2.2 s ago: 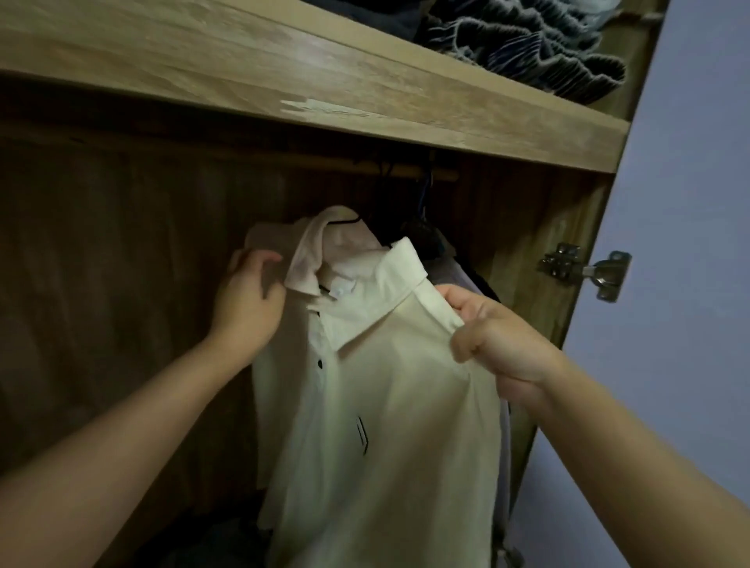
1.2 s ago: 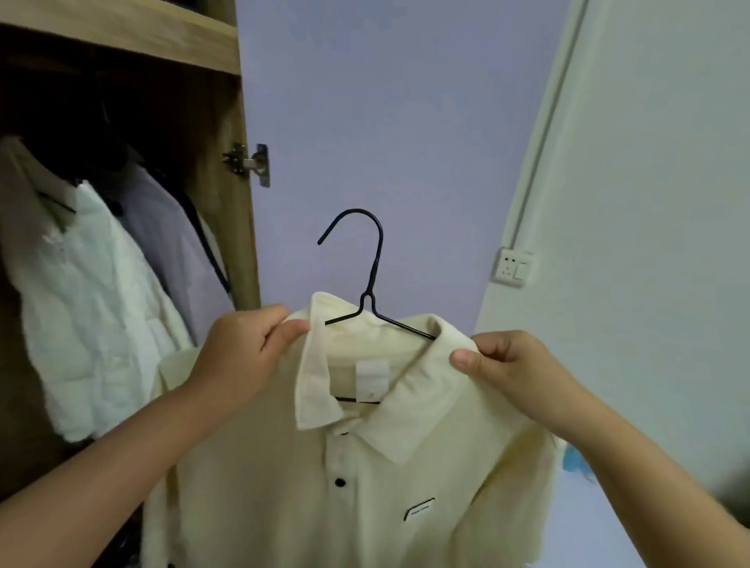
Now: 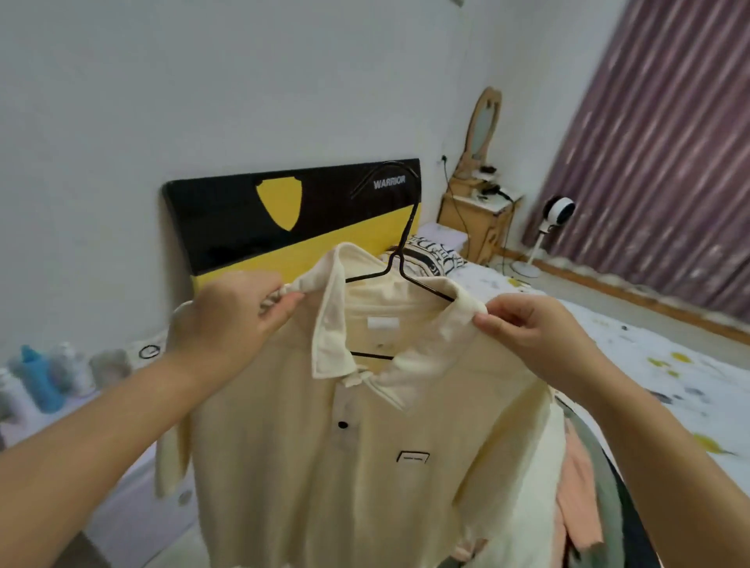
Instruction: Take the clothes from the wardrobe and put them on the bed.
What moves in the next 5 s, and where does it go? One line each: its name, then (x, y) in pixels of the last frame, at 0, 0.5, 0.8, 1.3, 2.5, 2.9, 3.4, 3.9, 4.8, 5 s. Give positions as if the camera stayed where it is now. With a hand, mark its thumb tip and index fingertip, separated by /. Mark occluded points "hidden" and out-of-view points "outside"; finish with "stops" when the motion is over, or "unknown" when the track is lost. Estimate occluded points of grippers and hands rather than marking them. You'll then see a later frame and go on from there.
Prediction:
cream polo shirt on black hanger: (352, 451) (490, 377) (495, 353) (498, 370) (465, 447) (456, 445) (456, 445) (456, 445) hidden hidden
left hand: (299, 294)/(264, 318) (484, 223)/(459, 234) (496, 222)/(480, 230) (499, 271)/(493, 270) (470, 387)/(462, 372) (464, 360)/(457, 360) (419, 347)/(415, 342) (344, 362)/(334, 362) outside outside
right hand: (468, 315)/(488, 339) (646, 281)/(653, 299) (631, 272)/(636, 286) (588, 302)/(595, 311) (516, 386)/(523, 375) (512, 378)/(509, 378) (488, 374)/(486, 374) (429, 361)/(421, 354) (157, 544)/(133, 525) outside

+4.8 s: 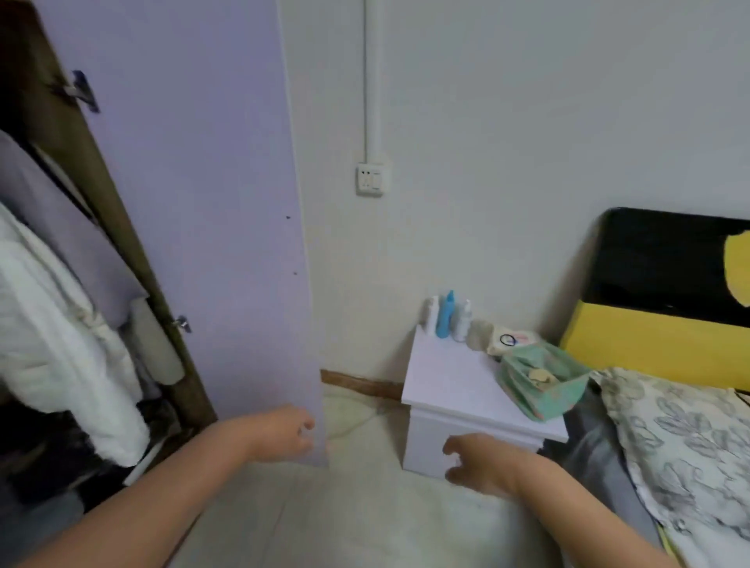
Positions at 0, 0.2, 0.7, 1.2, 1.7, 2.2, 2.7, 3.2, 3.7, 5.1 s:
white padded jacket on black hanger: (59, 340) (59, 340) (59, 340) (59, 340) outside outside outside (142, 266) (205, 302) outside
left hand: (318, 433)/(316, 417) (214, 417)/(211, 410) (42, 352)/(46, 354) outside outside outside outside (37, 198)/(28, 227) (130, 195)/(122, 228) outside
right hand: (444, 467)/(439, 439) (343, 432)/(342, 412) (181, 319)/(177, 318) outside outside outside (37, 167)/outside (194, 210)/(173, 192) (268, 221)/(270, 236) unknown

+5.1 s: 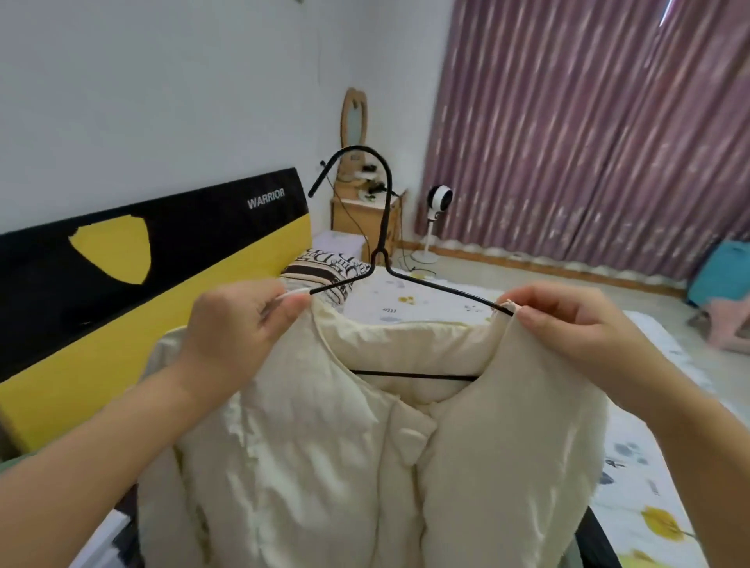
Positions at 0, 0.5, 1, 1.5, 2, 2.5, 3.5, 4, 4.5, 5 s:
white padded jacket on black hanger: (381, 474) (422, 376) (431, 377) (412, 430) (413, 450) (401, 456) stops
left hand: (311, 287)/(266, 322) (392, 256)/(365, 275) (413, 308)/(405, 281) (408, 385)/(398, 370) (408, 390)/(393, 397) (403, 377)/(396, 377) (285, 405)/(275, 404) outside unknown
right hand: (495, 303)/(487, 313) (502, 276)/(498, 276) (485, 299)/(486, 302) (458, 352)/(464, 348) (432, 391)/(447, 377) (440, 373)/(439, 363) (378, 380)/(370, 372) (303, 443)/(287, 441) outside unknown

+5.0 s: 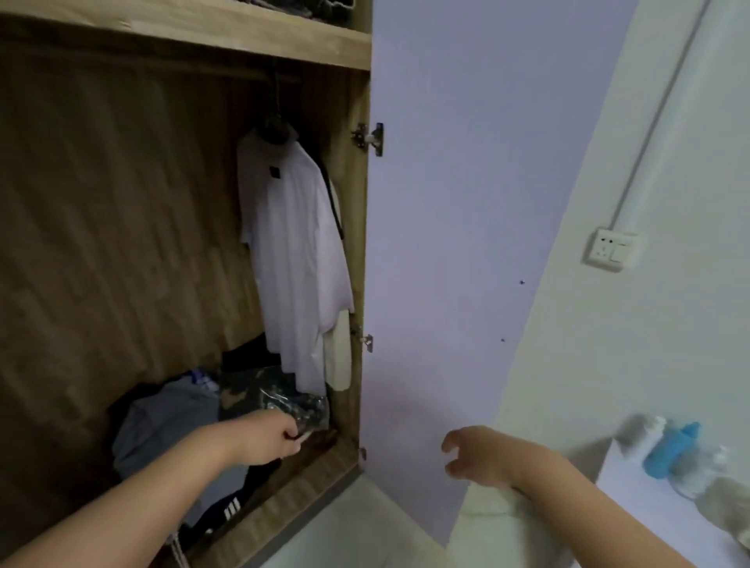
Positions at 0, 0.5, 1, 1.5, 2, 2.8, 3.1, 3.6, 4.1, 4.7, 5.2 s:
lavender T-shirt on blue hanger: (293, 258) (293, 258) (304, 253) (287, 263) (298, 253) (413, 348) (455, 369) (541, 444) outside hidden hidden
left hand: (302, 440)/(297, 440) (282, 317)/(281, 312) (261, 226)/(263, 216) (263, 183)/(266, 157) (273, 172)/(280, 151) (355, 222)/(345, 237) (421, 234)/(404, 240) (541, 284)/(510, 283) outside unknown
right hand: (443, 459)/(437, 437) (373, 276)/(363, 273) (307, 178)/(313, 155) (260, 162)/(255, 152) (286, 163)/(272, 140) (499, 249)/(474, 245) (547, 283)/(564, 287) (699, 402)/(725, 432) unknown

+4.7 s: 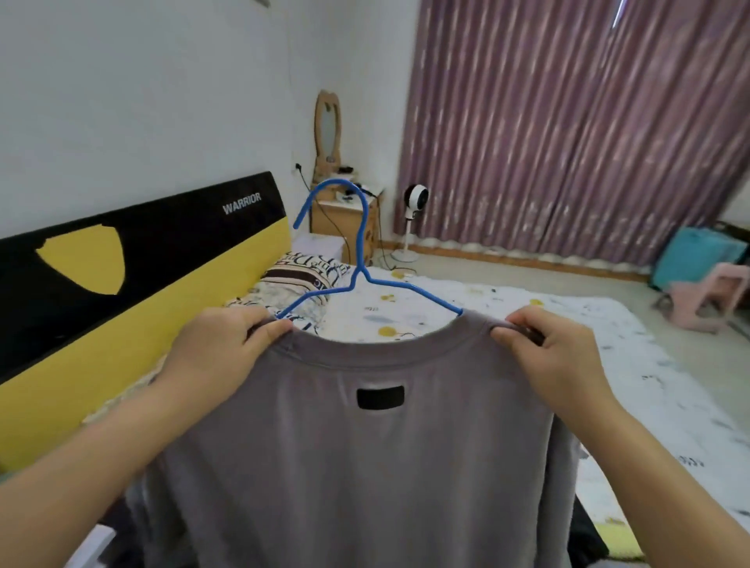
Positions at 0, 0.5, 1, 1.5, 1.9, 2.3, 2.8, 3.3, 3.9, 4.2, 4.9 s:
lavender T-shirt on blue hanger: (375, 468) (399, 344) (408, 361) (406, 415) (403, 438) (391, 442) stops
left hand: (289, 314)/(275, 333) (367, 210)/(358, 221) (387, 264)/(379, 270) (390, 375)/(380, 353) (397, 373)/(381, 366) (394, 378)/(384, 364) (382, 351)/(377, 351) (329, 347)/(326, 346) (215, 422)/(198, 432) outside unknown
right hand: (493, 328)/(504, 344) (498, 234)/(500, 242) (471, 281)/(473, 284) (452, 339)/(455, 340) (425, 382)/(439, 371) (423, 373)/(434, 365) (413, 348)/(411, 349) (381, 355)/(380, 353) (306, 374)/(296, 367) (224, 455)/(213, 452) unknown

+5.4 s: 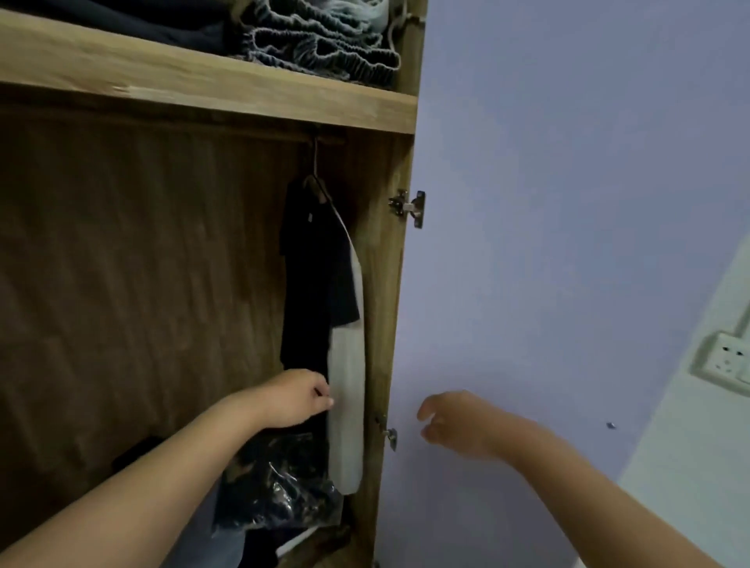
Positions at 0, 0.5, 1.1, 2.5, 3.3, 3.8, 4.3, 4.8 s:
black short-sleeved top on black hanger: (314, 287) (314, 287) (308, 283) outside hidden hidden hidden hidden
left hand: (334, 396)/(333, 389) (302, 290)/(306, 276) (283, 224)/(294, 204) (580, 407)/(541, 418) unknown
right hand: (422, 423)/(414, 411) (339, 246)/(339, 227) (308, 213)/(299, 189) outside unknown

